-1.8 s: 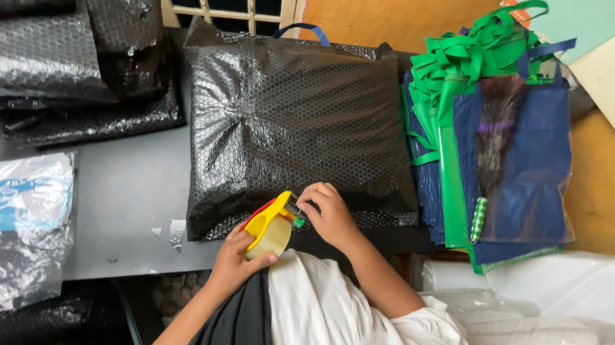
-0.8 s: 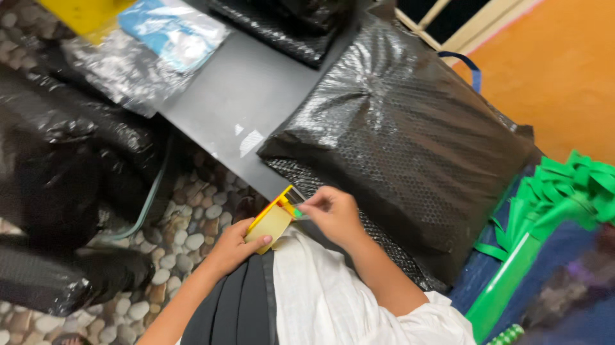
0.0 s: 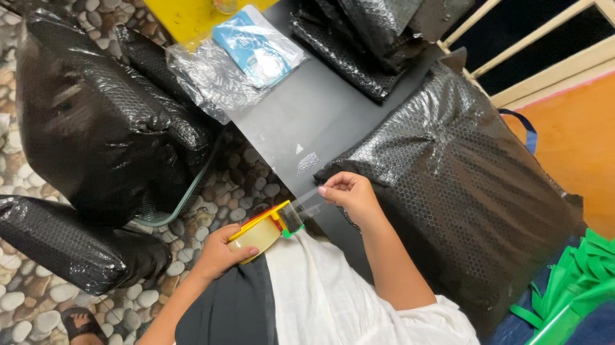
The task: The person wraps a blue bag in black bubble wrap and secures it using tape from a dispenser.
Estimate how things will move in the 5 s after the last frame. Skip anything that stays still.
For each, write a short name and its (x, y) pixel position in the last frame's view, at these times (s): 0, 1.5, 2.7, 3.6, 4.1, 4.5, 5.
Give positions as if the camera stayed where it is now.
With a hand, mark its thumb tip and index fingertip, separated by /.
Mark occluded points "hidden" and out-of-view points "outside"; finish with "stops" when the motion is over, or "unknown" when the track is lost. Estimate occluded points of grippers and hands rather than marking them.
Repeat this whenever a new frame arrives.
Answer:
yellow and red tape dispenser: (264, 231) (227, 226) (259, 229) (259, 228) (264, 229) (265, 226) (260, 223)
clear tape strip: (308, 203) (286, 201) hidden hidden hidden hidden hidden
left hand: (260, 249)/(242, 246) (217, 245)/(219, 237) (259, 245)/(243, 250) (259, 245)/(240, 249) (259, 247)/(240, 247) (267, 239)/(249, 242) (262, 248)/(247, 230)
right hand: (320, 191)/(325, 186) (292, 193)/(296, 192) (287, 203)/(274, 196) (285, 204)/(278, 202) (291, 205)/(293, 203) (297, 222)/(299, 221) (292, 213)/(296, 192)

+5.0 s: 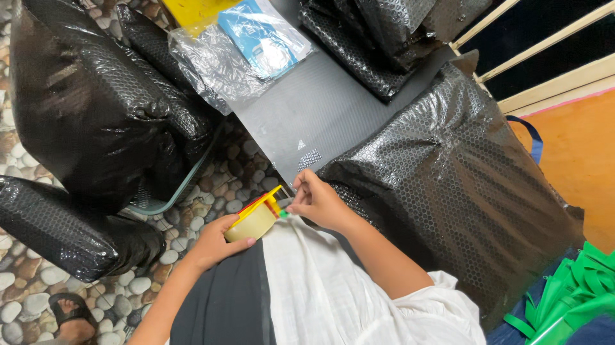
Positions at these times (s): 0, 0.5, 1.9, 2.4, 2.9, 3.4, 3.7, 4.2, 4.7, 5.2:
yellow and red tape dispenser: (257, 218) (257, 215) (227, 225) (236, 224) (238, 224) (245, 225) (247, 227) (249, 232) (252, 228) (250, 223)
clear tape strip: (286, 203) (299, 211) (285, 182) (275, 185) (269, 183) stops
left hand: (257, 245)/(243, 225) (261, 236)/(243, 229) (218, 252)/(221, 242) (226, 246)/(230, 234) (234, 250)/(231, 236) (243, 251)/(238, 238) (245, 253)/(237, 243) (243, 259)/(228, 251) (248, 249)/(232, 245) (252, 242)/(241, 232)
right hand: (290, 211)/(295, 190) (319, 203)/(325, 184) (290, 179)/(304, 173) (280, 178)/(286, 165) (283, 177)/(296, 157) (276, 196)/(258, 193) (276, 199)/(264, 196) (277, 206)/(274, 203) (290, 227)/(292, 225) (280, 216)/(286, 193)

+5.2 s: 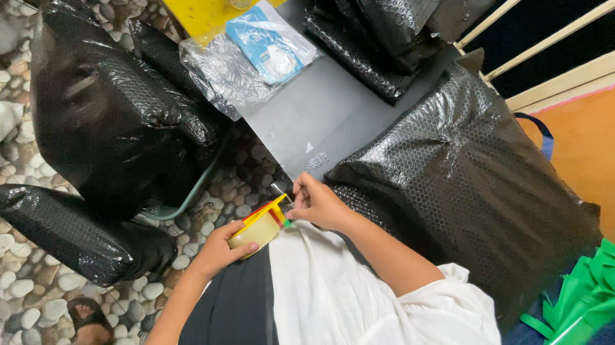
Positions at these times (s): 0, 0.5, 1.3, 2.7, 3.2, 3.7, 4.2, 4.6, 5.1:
yellow and red tape dispenser: (260, 226) (258, 225) (256, 233) (233, 224) (238, 219) (242, 222) (255, 222) (263, 222) (269, 218)
clear tape strip: hidden (297, 210) (300, 200) (271, 166) (275, 165) (275, 173) hidden hidden hidden
left hand: (262, 245)/(252, 235) (262, 234)/(250, 229) (245, 244)/(231, 246) (216, 238)/(223, 229) (220, 231)/(227, 226) (226, 235)/(233, 226) (243, 231)/(240, 234) (254, 232)/(232, 233) (269, 235)/(258, 221)
right hand: (290, 218)/(295, 195) (308, 206)/(315, 181) (309, 194)/(314, 174) (271, 171)/(277, 154) (278, 168)/(283, 151) (277, 167)/(297, 144) (283, 188)/(264, 187) (290, 194)/(289, 194) (303, 210)/(303, 199)

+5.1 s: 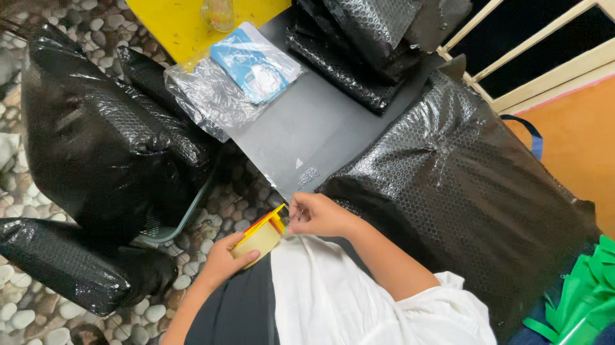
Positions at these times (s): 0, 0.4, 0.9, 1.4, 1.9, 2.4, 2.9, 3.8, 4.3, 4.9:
yellow and red tape dispenser: (262, 237) (266, 234) (264, 242) (255, 244) (230, 246) (225, 240) (235, 237) (251, 236) (259, 239) (264, 236)
clear tape strip: hidden (296, 219) (307, 213) (289, 216) (264, 184) (252, 170) (253, 172) hidden hidden hidden
left hand: (263, 254)/(251, 240) (264, 244)/(261, 235) (250, 250)/(247, 256) (235, 252)/(243, 244) (210, 258)/(220, 249) (206, 251)/(216, 247) (216, 246)/(223, 250) (236, 241)/(228, 250) (248, 244)/(249, 241) (259, 238)/(248, 251)
right hand: (294, 229)/(293, 218) (300, 217)/(308, 213) (316, 204)/(321, 195) (293, 214)/(296, 210) (275, 176)/(279, 168) (262, 169)/(257, 161) (263, 171)/(262, 152) (276, 211)/(264, 208) (287, 215)/(288, 218) (294, 226)/(294, 225)

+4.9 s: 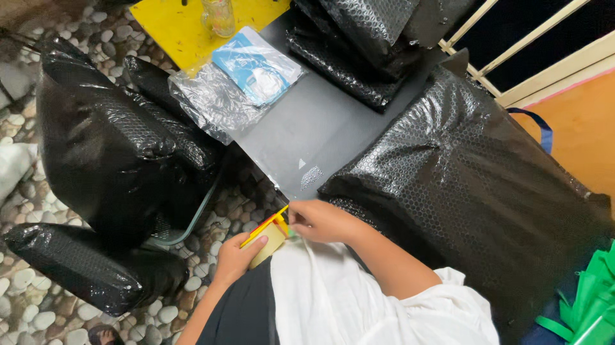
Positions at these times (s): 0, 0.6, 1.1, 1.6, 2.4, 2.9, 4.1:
yellow and red tape dispenser: (268, 237) (267, 235) (260, 240) (246, 245) (219, 245) (224, 238) (301, 283)
clear tape strip: hidden (304, 215) (301, 210) (277, 213) (238, 156) stops
left hand: (264, 239)/(253, 252) (263, 245)/(255, 240) (247, 253)/(252, 249) (227, 259)/(234, 246) (201, 258)/(212, 250) (205, 253)/(213, 254) (291, 296)/(287, 296)
right hand: (297, 226)/(296, 225) (309, 214)/(312, 194) (303, 202)/(305, 185) (283, 208)/(289, 193) (250, 153)/(249, 141) (241, 152)/(259, 133) (332, 264)/(327, 259)

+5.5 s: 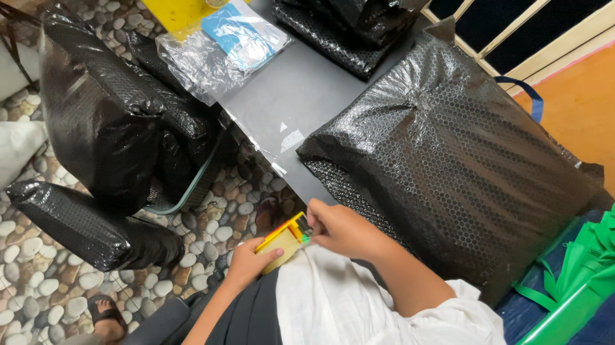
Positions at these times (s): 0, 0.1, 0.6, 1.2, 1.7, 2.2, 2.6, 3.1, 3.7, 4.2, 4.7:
yellow and red tape dispenser: (283, 242) (284, 241) (279, 244) (273, 250) (272, 247) (272, 252) (265, 257) (243, 252) (240, 252) (239, 223) (267, 83)
clear tape strip: hidden hidden (322, 213) (314, 215) (313, 211) (314, 218) (304, 234) (280, 194) (278, 190) (278, 184) (278, 184)
left hand: (280, 251)/(278, 244) (282, 255)/(277, 244) (267, 254)/(262, 260) (263, 260)/(249, 268) (262, 261)/(262, 258) (258, 266)/(249, 272) (246, 269)/(255, 262) (225, 267)/(237, 258) (223, 265)/(233, 259) (218, 240)/(227, 230) (277, 105)/(265, 100)
right hand: (316, 239)/(316, 227) (322, 233)/(325, 219) (333, 201)/(342, 184) (321, 205)/(332, 188) (324, 199)/(334, 182) (316, 204)/(323, 187) (303, 226)/(308, 214) (288, 191)/(292, 177) (288, 190)/(294, 168) (302, 189)/(313, 187) (331, 223)/(334, 219)

